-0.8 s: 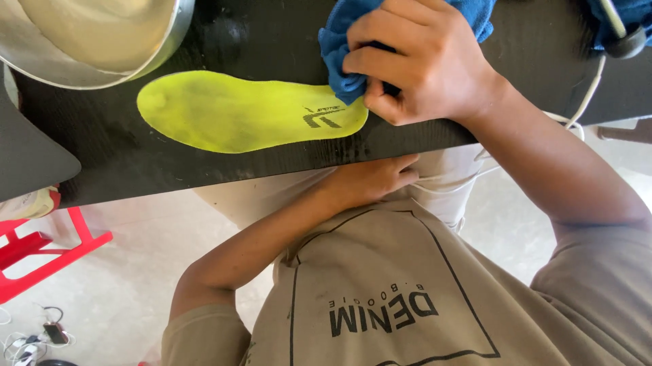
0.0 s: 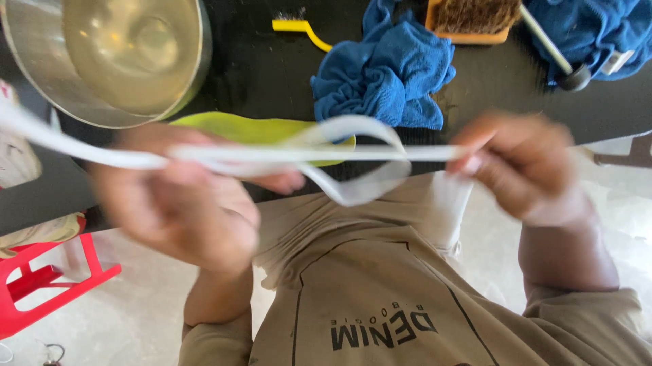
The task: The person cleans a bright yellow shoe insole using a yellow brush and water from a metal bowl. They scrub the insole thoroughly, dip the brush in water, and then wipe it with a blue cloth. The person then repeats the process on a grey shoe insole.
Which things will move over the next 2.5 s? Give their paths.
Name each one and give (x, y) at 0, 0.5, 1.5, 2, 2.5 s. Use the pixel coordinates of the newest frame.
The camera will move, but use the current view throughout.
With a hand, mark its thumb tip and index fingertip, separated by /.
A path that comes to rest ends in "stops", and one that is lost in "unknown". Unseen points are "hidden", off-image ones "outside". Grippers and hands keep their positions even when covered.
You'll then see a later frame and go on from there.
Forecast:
white shoelace: (316, 155) (307, 71) (314, 67) (308, 34) (284, 55)
left hand: (192, 163)/(195, 142) (230, 60)/(239, 47) (338, 171)/(344, 174) (284, 74)/(269, 64) (261, 179)/(253, 166)
right hand: (460, 157)/(452, 164) outside (370, 184)/(381, 178) (437, 82)/(389, 120) (401, 149)/(395, 148)

